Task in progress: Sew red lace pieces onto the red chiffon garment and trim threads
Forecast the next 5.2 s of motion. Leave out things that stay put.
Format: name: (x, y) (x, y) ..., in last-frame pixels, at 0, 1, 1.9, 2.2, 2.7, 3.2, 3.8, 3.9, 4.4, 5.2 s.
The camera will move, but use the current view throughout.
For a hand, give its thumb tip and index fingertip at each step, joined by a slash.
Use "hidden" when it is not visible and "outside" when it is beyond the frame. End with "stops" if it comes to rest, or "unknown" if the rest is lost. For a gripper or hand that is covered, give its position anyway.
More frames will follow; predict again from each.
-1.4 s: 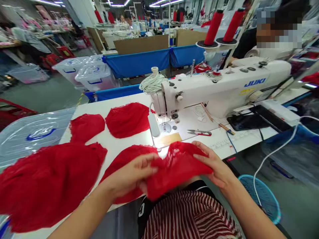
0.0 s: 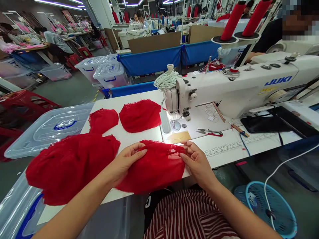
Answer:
red lace-edged chiffon piece: (154, 166) (127, 171) (127, 171) (127, 171) (127, 171) (127, 171) (127, 171) (127, 171) (127, 171) (137, 168)
red lace piece: hidden hidden (140, 115) (129, 106) (170, 176) (175, 190) (188, 157) (192, 154) stops
left hand: (149, 149)/(148, 146) (139, 142)/(147, 136) (133, 115)/(134, 116) (112, 97)/(117, 98) (168, 181)/(163, 177) (172, 185)/(169, 187) (157, 141)/(162, 139) (155, 143)/(160, 144) (144, 147)/(144, 146) (155, 146)/(152, 146)
right hand: (180, 152)/(180, 143) (164, 182)/(153, 178) (164, 166)/(156, 163) (164, 165)/(158, 165) (175, 163)/(172, 164) (199, 178)/(201, 173) (207, 149)/(200, 142) (192, 159)/(178, 158) (177, 160)/(169, 151) (173, 155)/(166, 146)

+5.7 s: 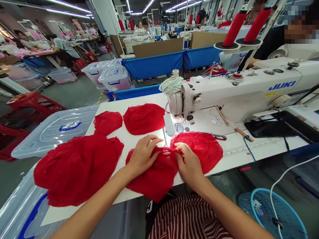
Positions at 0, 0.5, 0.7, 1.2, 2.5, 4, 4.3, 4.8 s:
red lace-edged chiffon piece: (156, 173) (181, 154) (175, 197) outside (66, 169) stops
red lace piece: (199, 149) (184, 168) (177, 169) hidden hidden hidden hidden hidden
red lace-edged chiffon piece: hidden hidden hidden hidden (145, 118) (202, 206) (188, 188) (184, 156)
left hand: (157, 149)/(163, 141) (146, 152)/(154, 136) (167, 204)/(157, 138) (45, 164)/(63, 172) (129, 120)/(128, 120) (178, 186)/(172, 203) (169, 168)/(169, 175) (167, 138)/(163, 145)
right hand: (176, 152)/(172, 152) (193, 151)/(186, 144) (175, 189)/(167, 176) (100, 171)/(103, 182) (145, 180)/(136, 186) (193, 201)/(183, 197) (219, 171)/(215, 170) (207, 140)/(203, 134)

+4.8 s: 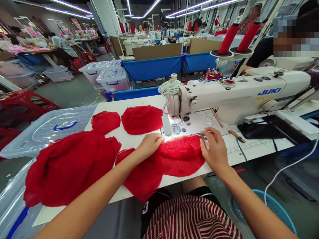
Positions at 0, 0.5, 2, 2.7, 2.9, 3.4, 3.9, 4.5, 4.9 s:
red lace-edged chiffon piece: (180, 155) (187, 154) (173, 152) (130, 170) stops
red lace piece: hidden hidden hidden (144, 118) (145, 118) (132, 138) (172, 174) (189, 161) (193, 151)
left hand: (165, 138)/(160, 145) (150, 150)/(146, 152) (153, 145)/(159, 144) (131, 125)/(135, 124) (136, 114)/(137, 115) (113, 99)/(116, 108) (146, 190)/(152, 195) (168, 153)/(164, 157) (151, 139)/(152, 142)
right hand: (202, 140)/(199, 135) (174, 167)/(172, 168) (181, 150)/(179, 151) (170, 159)/(165, 161) (171, 158)/(166, 159) (162, 165)/(159, 157) (185, 157)/(173, 164) (205, 151)/(198, 146) (197, 157)/(187, 154)

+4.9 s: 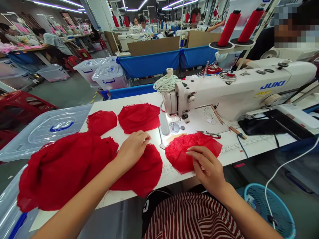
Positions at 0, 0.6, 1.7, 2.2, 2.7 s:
red lace-edged chiffon piece: (141, 173) (138, 172) outside (42, 183) (42, 183)
left hand: (148, 139)/(150, 142) (150, 147)/(149, 148) outside/(25, 186) (63, 123)/(65, 121) (127, 107)/(128, 109)
right hand: (196, 158)/(185, 154) (170, 156)/(171, 161) (103, 170)/(101, 166) (159, 160)/(156, 155) (164, 157)/(159, 157)

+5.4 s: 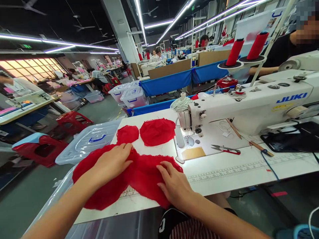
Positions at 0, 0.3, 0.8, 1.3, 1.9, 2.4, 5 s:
red lace-edged chiffon piece: (152, 176) (159, 178) (159, 178) (159, 178) (159, 178) (159, 178) hidden
red lace piece: (158, 131) (157, 131) (145, 142) (183, 162) (211, 163) (203, 170) hidden
left hand: (135, 155)/(134, 150) (147, 131)/(145, 129) (142, 127)/(144, 122) (167, 168)/(169, 160) (165, 143)/(169, 145) (193, 149)/(187, 153) unknown
right hand: (163, 177)/(156, 168) (177, 171)/(170, 172) (179, 177)/(176, 174) (196, 157)/(194, 157) (238, 161)/(240, 154) (208, 190)/(201, 192) (151, 201)/(147, 170)

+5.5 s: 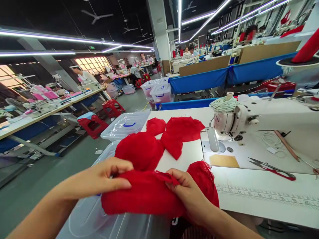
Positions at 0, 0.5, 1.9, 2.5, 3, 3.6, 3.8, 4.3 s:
red lace-edged chiffon piece: (142, 194) (137, 151) stops
red lace piece: hidden hidden hidden (249, 205) (247, 193) (243, 189) (242, 187) (241, 187)
stack of red lace-edged pieces: (203, 185) (197, 190) hidden (195, 166) (184, 184) (188, 176) (189, 176) (190, 179)
right hand: (161, 181)/(163, 188) (197, 188)/(189, 181) (218, 226)/(202, 169) (259, 186)/(247, 184) (238, 171)/(232, 168) (235, 162)/(227, 157) (237, 159)/(228, 156) (241, 164)/(230, 166)

